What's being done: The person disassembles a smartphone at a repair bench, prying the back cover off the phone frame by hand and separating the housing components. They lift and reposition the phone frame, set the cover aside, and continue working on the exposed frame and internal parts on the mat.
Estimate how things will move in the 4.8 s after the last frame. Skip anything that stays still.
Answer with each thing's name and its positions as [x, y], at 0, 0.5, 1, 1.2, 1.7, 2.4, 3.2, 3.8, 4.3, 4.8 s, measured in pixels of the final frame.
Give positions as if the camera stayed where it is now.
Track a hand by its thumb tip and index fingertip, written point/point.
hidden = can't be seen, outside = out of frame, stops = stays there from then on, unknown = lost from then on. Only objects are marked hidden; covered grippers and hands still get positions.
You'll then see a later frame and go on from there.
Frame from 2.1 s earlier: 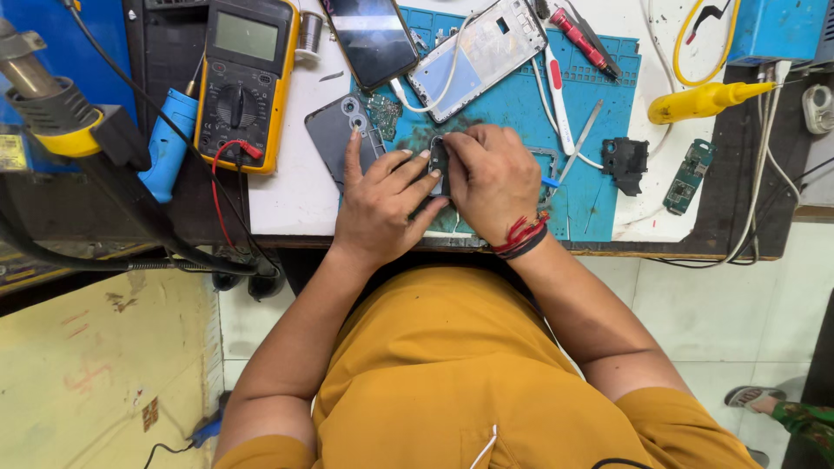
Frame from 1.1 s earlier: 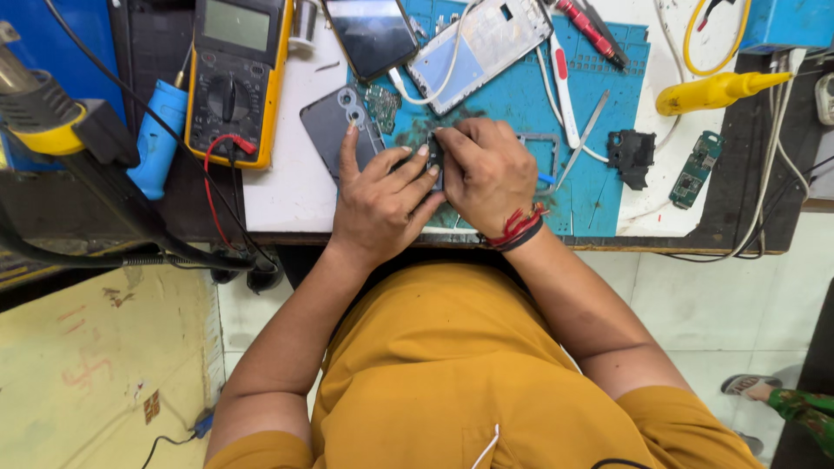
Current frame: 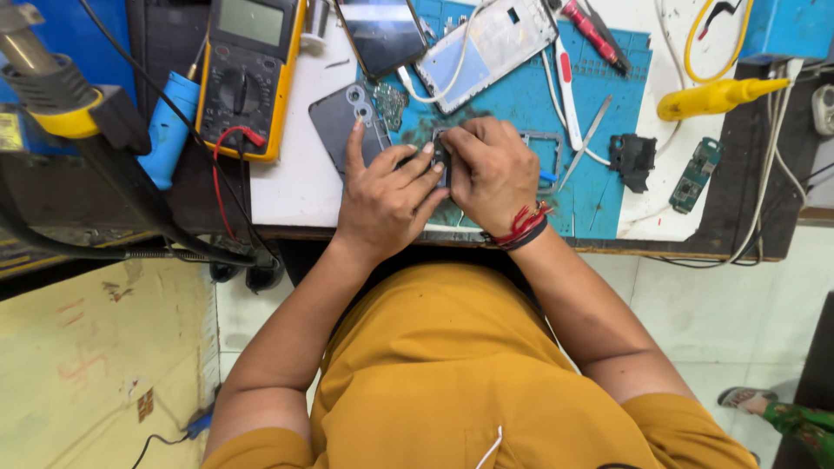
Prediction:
blue-handled pry tool: [547, 177] [548, 178] [565, 152] [565, 153] [562, 155] [557, 154] [558, 157] [555, 154] [554, 158] [553, 163]
left hand: [442, 193]/[437, 167] [443, 190]/[436, 165] [448, 188]/[441, 93] [451, 196]/[432, 89] [446, 191]/[431, 80] [449, 192]/[425, 77] [448, 194]/[418, 75] stops
right hand: [455, 146]/[444, 136] [455, 148]/[447, 141] [461, 132]/[459, 126] [465, 138]/[463, 132] [462, 136]/[456, 130] [462, 145]/[449, 140] [458, 138]/[454, 131] [454, 144]/[449, 139] [455, 141]/[451, 134] [457, 136]/[455, 130]

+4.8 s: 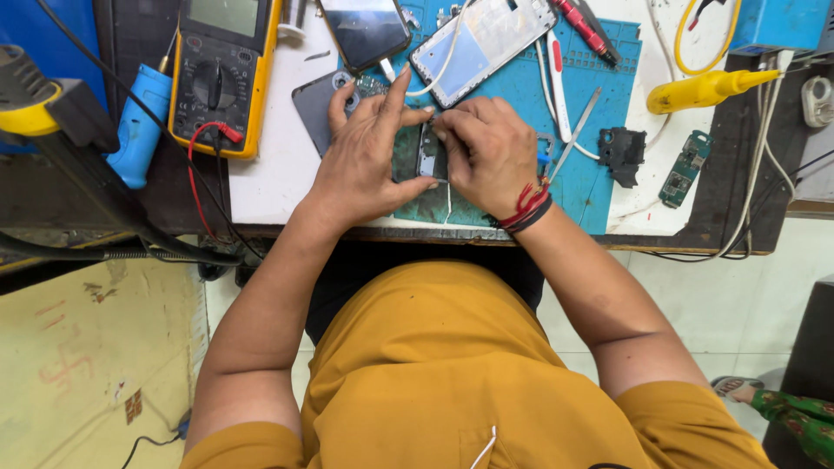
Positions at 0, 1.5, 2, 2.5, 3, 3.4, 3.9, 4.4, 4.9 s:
right hand: [444, 130]/[442, 124] [441, 146]/[433, 142] [442, 142]/[434, 138] [442, 141]/[434, 137] [442, 149]/[433, 144] [448, 131]/[443, 125] [444, 133]/[441, 127] [445, 138]/[441, 134] [448, 142]/[440, 138]

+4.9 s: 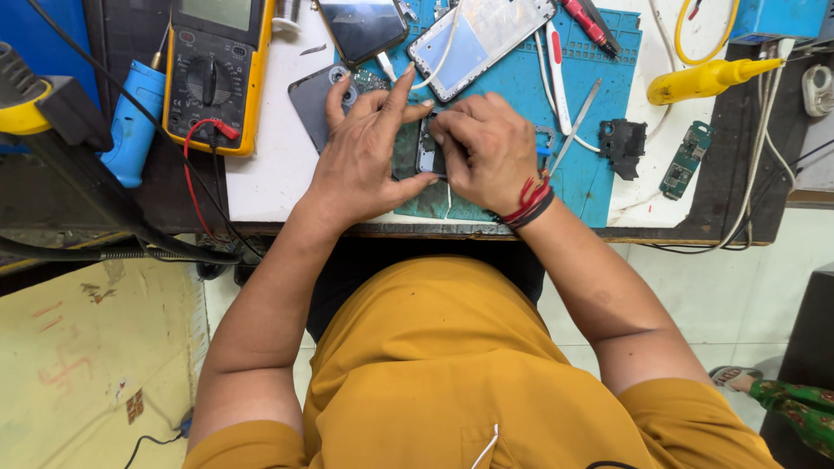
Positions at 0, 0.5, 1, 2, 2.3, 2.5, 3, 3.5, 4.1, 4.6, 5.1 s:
blue-handled pry tool: [542, 150] [542, 147] [541, 151] [545, 159] [545, 165] [544, 168] [546, 168] [547, 168] [546, 162] [547, 170] [546, 176]
right hand: [446, 136]/[439, 132] [444, 143]/[436, 139] [445, 140]/[436, 135] [443, 153]/[431, 143] [442, 166]/[431, 156] [444, 155]/[433, 145] [441, 176]/[424, 165] [445, 158]/[432, 144] [445, 161]/[431, 148] [445, 176]/[428, 169] [446, 164]/[432, 152]

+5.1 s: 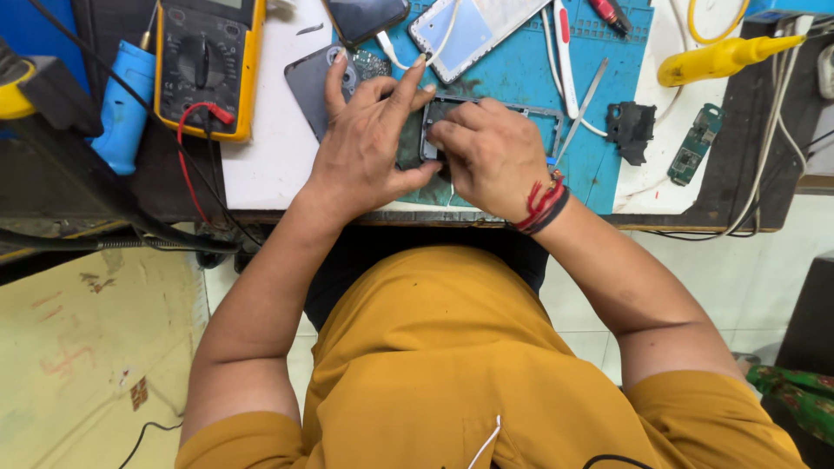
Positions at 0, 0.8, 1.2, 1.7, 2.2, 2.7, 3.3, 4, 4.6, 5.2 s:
blue-handled pry tool: [551, 162] [551, 156] [550, 156] [548, 156] [548, 161] [550, 164] [549, 165] [551, 159] [551, 154] [549, 142]
right hand: [448, 150]/[434, 137] [443, 153]/[429, 144] [446, 148]/[435, 135] [445, 160]/[427, 152] [446, 150]/[433, 138] [445, 144]/[437, 136] [448, 145]/[438, 138] [445, 162]/[429, 153] [445, 158]/[431, 151] [446, 127]/[435, 119]

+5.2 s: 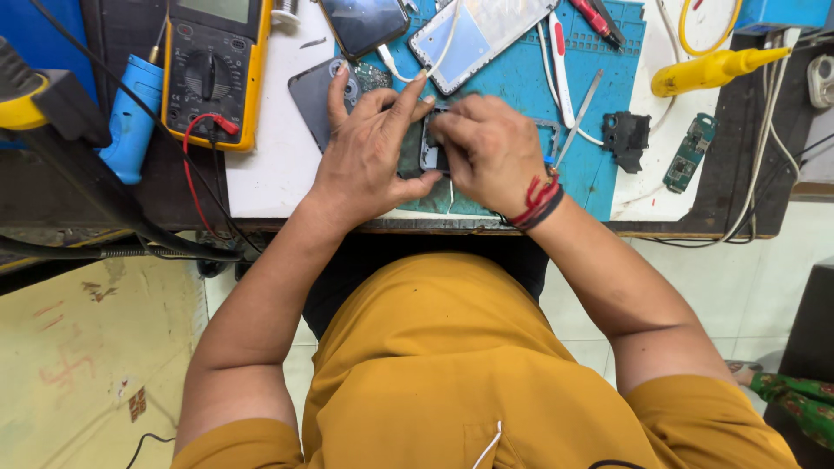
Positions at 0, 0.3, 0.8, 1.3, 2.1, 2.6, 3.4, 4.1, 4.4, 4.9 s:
blue-handled pry tool: [546, 151] [547, 150] [550, 149] [547, 151] [547, 157] hidden hidden [550, 142] [559, 114] hidden
left hand: [434, 181]/[418, 70] [437, 180]/[419, 72] [436, 180]/[417, 70] [437, 179]/[419, 71] [434, 181]/[419, 74] [434, 181]/[420, 73] [435, 182]/[420, 73] [435, 180]/[422, 71] [435, 178]/[422, 71] [431, 141]/[418, 100]
right hand: [446, 137]/[435, 129] [445, 127]/[438, 121] [447, 141]/[436, 135] [444, 135]/[438, 132] [443, 131]/[439, 128] [448, 144]/[439, 135] [446, 147]/[436, 143] [446, 167]/[433, 161] [472, 165]/[452, 160] [527, 135]/[526, 132]

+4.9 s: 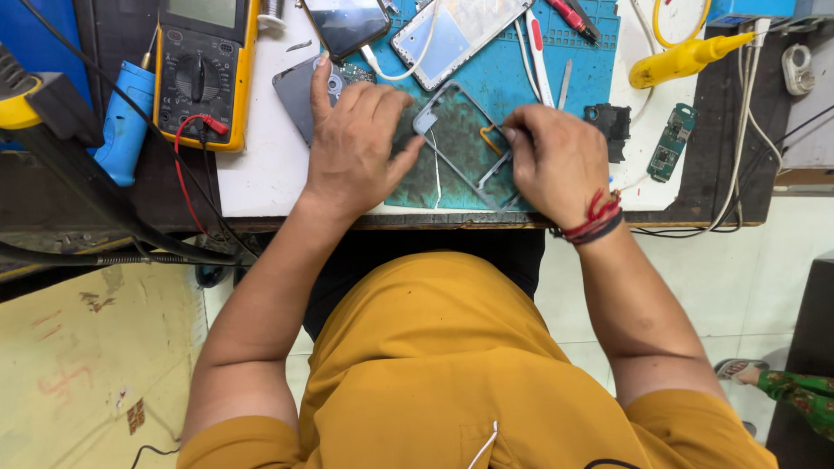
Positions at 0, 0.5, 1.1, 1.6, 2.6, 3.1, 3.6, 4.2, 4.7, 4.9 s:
grey phone mid-frame: [474, 146] [463, 162] [469, 161] [468, 160] [482, 129] [485, 128] [487, 126] [472, 135] [495, 137] [496, 135]
blue-handled pry tool: hidden hidden [557, 133] [562, 168] [596, 107] [568, 178] [581, 145] [596, 107] [574, 128] [564, 137]
left hand: [420, 140]/[405, 101] [459, 201]/[420, 134] [471, 239]/[434, 136] [471, 236]/[410, 122] [463, 205]/[427, 97] [460, 202]/[426, 95] [500, 211]/[444, 108] [455, 196]/[407, 122] [448, 177]/[406, 73] [450, 176]/[401, 74]
right hand: [512, 131]/[511, 128] [506, 120]/[509, 114] [456, 105]/[447, 96] [472, 180]/[448, 169] [502, 68]/[493, 61] [472, 174]/[455, 165] [529, 128]/[527, 117] [580, 98]/[586, 88] [492, 124]/[492, 118] [461, 116]/[456, 107]

